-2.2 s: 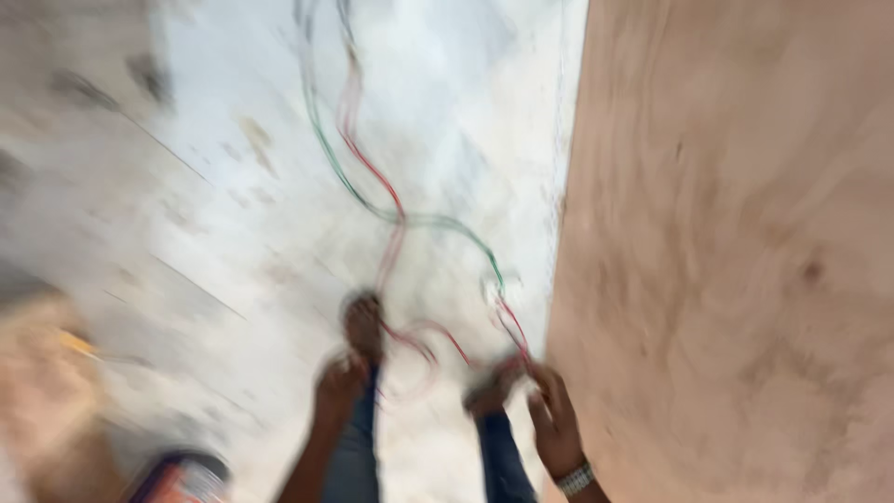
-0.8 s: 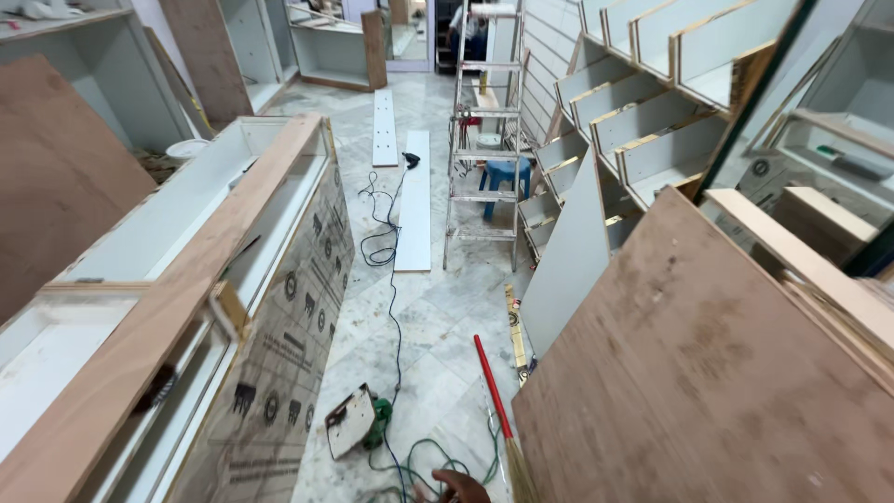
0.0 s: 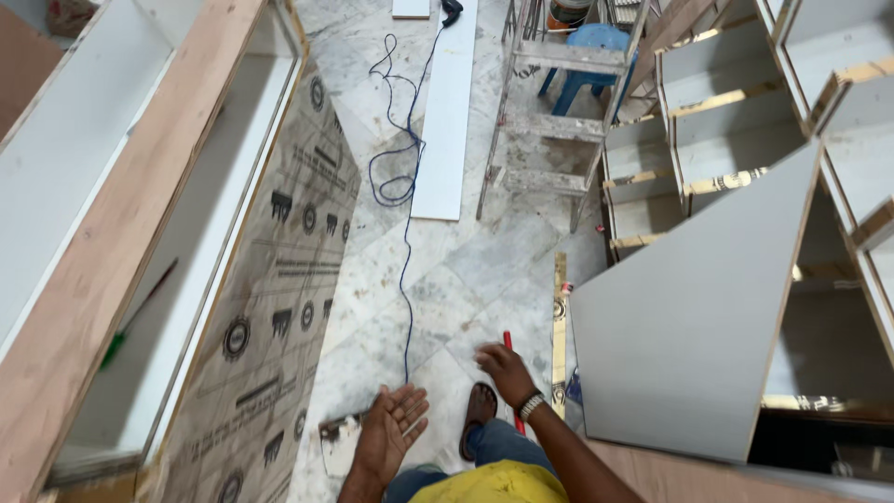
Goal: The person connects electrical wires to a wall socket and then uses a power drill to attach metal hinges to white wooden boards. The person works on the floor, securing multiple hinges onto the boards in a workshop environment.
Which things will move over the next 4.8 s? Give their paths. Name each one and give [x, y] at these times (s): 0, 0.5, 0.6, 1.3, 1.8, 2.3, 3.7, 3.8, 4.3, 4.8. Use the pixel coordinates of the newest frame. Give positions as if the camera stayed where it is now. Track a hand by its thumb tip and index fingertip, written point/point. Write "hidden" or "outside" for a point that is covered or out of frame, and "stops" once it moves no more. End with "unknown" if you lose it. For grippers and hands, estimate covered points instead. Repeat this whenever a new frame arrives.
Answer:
dark blue corded power drill: [451, 10] [451, 10] [451, 10] [451, 10] [451, 10] [451, 10] outside outside outside outside
left hand: [382, 387]/[412, 386] [359, 177]/[389, 173] [361, 128]/[391, 129] outside outside outside outside outside outside outside
right hand: [480, 356]/[478, 353] [439, 162]/[441, 167] [447, 141]/[449, 148] outside outside outside outside/[449, 1] outside outside outside

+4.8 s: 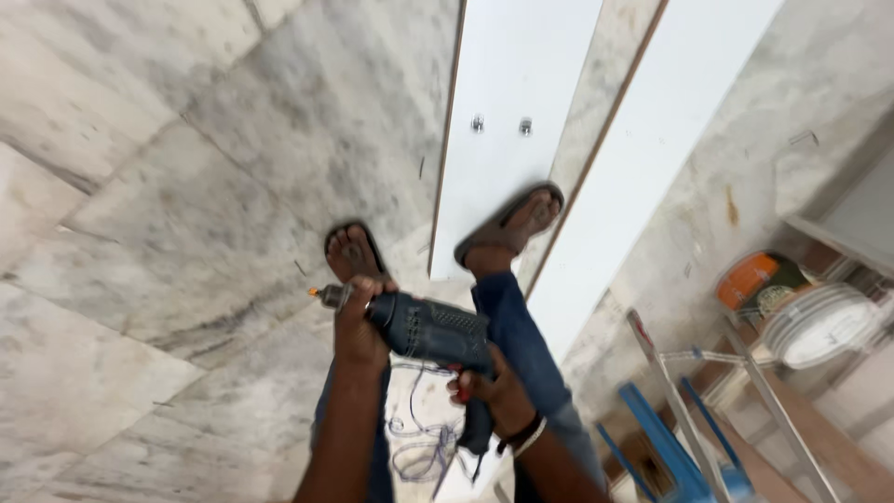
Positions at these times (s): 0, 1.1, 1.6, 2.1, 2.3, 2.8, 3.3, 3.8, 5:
dark blue corded power drill: [433, 331] [577, 211] [466, 188] [466, 181] [466, 177] [470, 180] [470, 180] [472, 180] [481, 176]
left hand: [366, 278]/[367, 284] [546, 127]/[536, 134] [480, 141]/[461, 155] [483, 146]/[459, 158] [482, 143]/[457, 155] [483, 145]/[459, 157] [482, 146]/[459, 158] [482, 146]/[459, 158] [492, 172]/[454, 130]
right hand: [461, 370]/[463, 341] [566, 270]/[546, 248] [436, 250]/[483, 209] [428, 224]/[483, 200] [426, 223]/[482, 198] [434, 221]/[487, 198] [434, 225]/[484, 200] [438, 224]/[487, 199] [448, 199]/[487, 188]

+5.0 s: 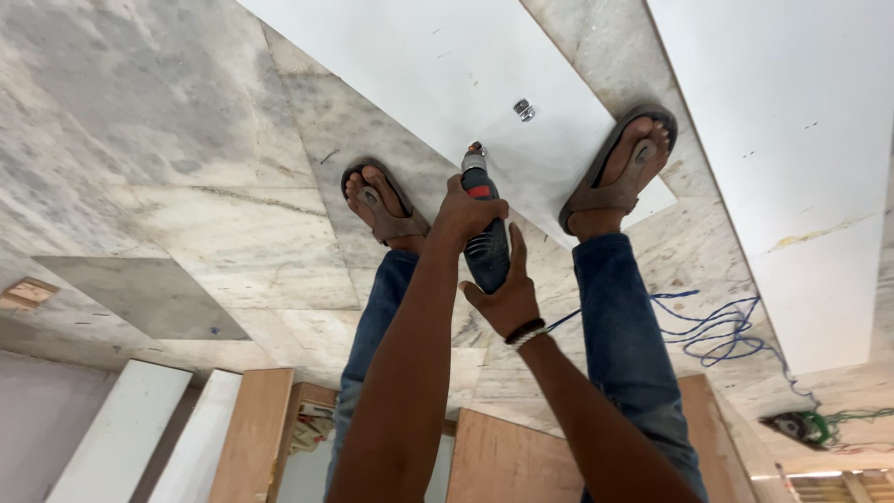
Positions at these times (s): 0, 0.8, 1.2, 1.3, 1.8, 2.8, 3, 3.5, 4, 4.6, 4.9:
dark blue corded power drill: [485, 240] [476, 243] [480, 263] [481, 264] [487, 247] [496, 261] [504, 251] [518, 250] [518, 257] [505, 266] [508, 264]
left hand: [502, 215]/[461, 179] [497, 218]/[461, 189] [471, 154]/[470, 177] [468, 156]/[474, 171] [399, 146]/[413, 156] [260, 316]/[275, 305] [323, 322]/[346, 307] [498, 222]/[498, 232] [549, 260]/[546, 217] [536, 274]/[532, 230] [538, 274]/[530, 233]
right hand: [466, 286]/[512, 225] [473, 295]/[510, 226] [496, 331]/[518, 252] [499, 334]/[520, 253] [496, 316]/[524, 241] [495, 318]/[521, 252] [501, 310]/[522, 256] [515, 292]/[537, 239] [504, 281]/[526, 241] [491, 292]/[509, 256] [496, 291]/[514, 253]

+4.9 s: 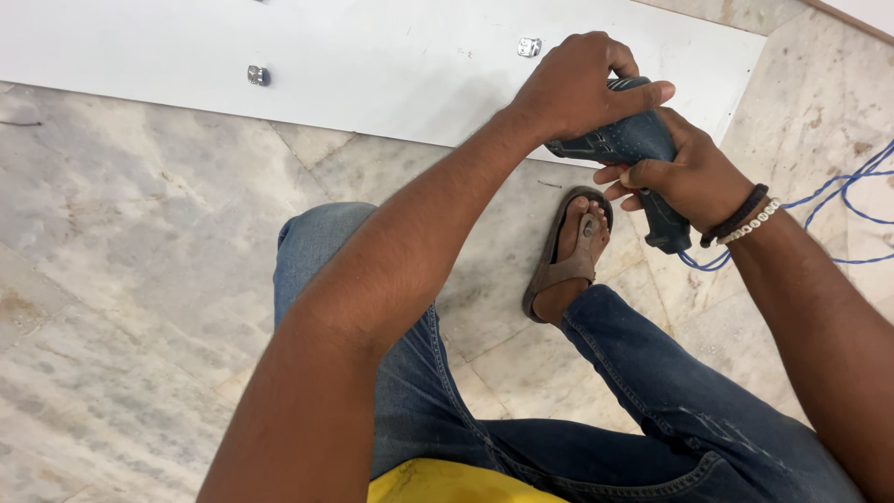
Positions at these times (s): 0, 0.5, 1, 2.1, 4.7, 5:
dark blue corded power drill: [624, 134] [622, 137] [621, 133] [619, 138] [573, 94] [574, 148]
left hand: [669, 96]/[622, 90] [668, 99]/[624, 85] [668, 95]/[621, 81] [670, 100]/[622, 87] [585, 109]/[565, 101] [597, 133]/[569, 113]

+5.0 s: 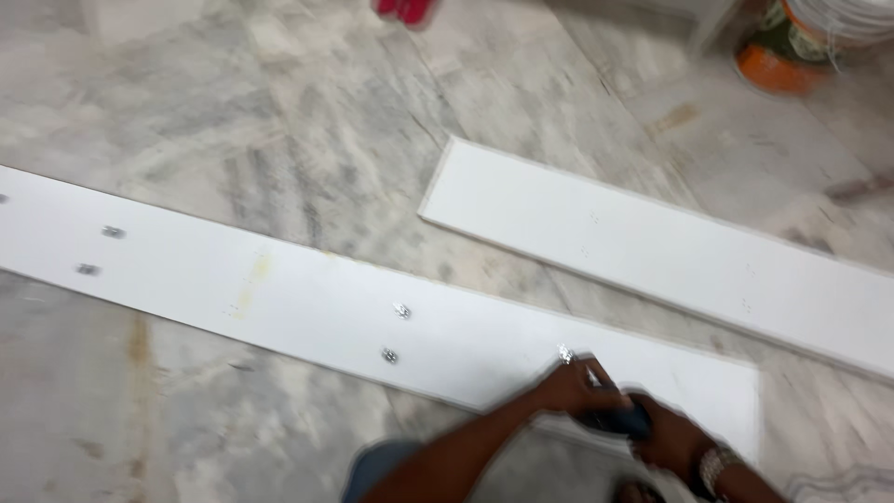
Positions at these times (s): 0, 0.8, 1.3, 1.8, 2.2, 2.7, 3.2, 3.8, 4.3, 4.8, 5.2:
dark blue corded power drill: [615, 418] [666, 402] [718, 409] [648, 360] [626, 344] [620, 345] [605, 345] [608, 335] [610, 350] [634, 349] [658, 381]
left hand: [626, 405]/[606, 390] [566, 362]/[553, 369] [584, 337]/[581, 357] [543, 325]/[543, 344] [532, 333]/[531, 345] [535, 333]/[531, 347] [526, 329]/[523, 343] [518, 330]/[513, 344] [531, 330]/[528, 343] [528, 333]/[521, 351] [552, 330]/[561, 350]
right hand: [632, 447]/[625, 399] [702, 462]/[693, 404] [760, 487]/[748, 428] [672, 408]/[670, 350] [646, 381]/[643, 341] [640, 383]/[640, 339] [628, 383]/[627, 334] [621, 370]/[628, 330] [628, 389]/[634, 335] [651, 394]/[650, 338] [696, 445]/[688, 382]

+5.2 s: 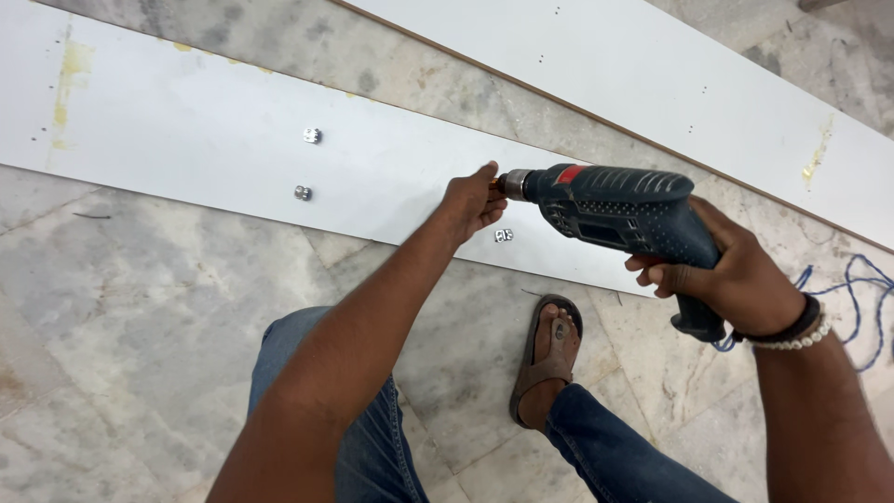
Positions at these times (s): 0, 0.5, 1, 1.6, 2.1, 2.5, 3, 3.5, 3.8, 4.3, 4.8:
dark blue corded power drill: [622, 212] [658, 214] [653, 164] [575, 188] [567, 181] [559, 179] [560, 178] [624, 194] [618, 219] [591, 189] [584, 184]
left hand: [494, 163]/[502, 187] [505, 149]/[506, 183] [430, 109]/[439, 143] [464, 157]/[483, 155] [459, 152]/[470, 153] [457, 147]/[466, 150] [455, 152]/[463, 154] [497, 165]/[477, 202] [505, 177]/[499, 183] [485, 170]/[474, 174] [479, 172]/[468, 174]
right hand: [652, 275]/[650, 212] [684, 286]/[680, 224] [681, 238]/[682, 164] [597, 226]/[600, 172] [587, 218]/[594, 163] [577, 218]/[585, 162] [579, 217]/[588, 159] [656, 260]/[659, 186] [641, 275]/[656, 203] [612, 231]/[617, 172] [606, 222]/[611, 169]

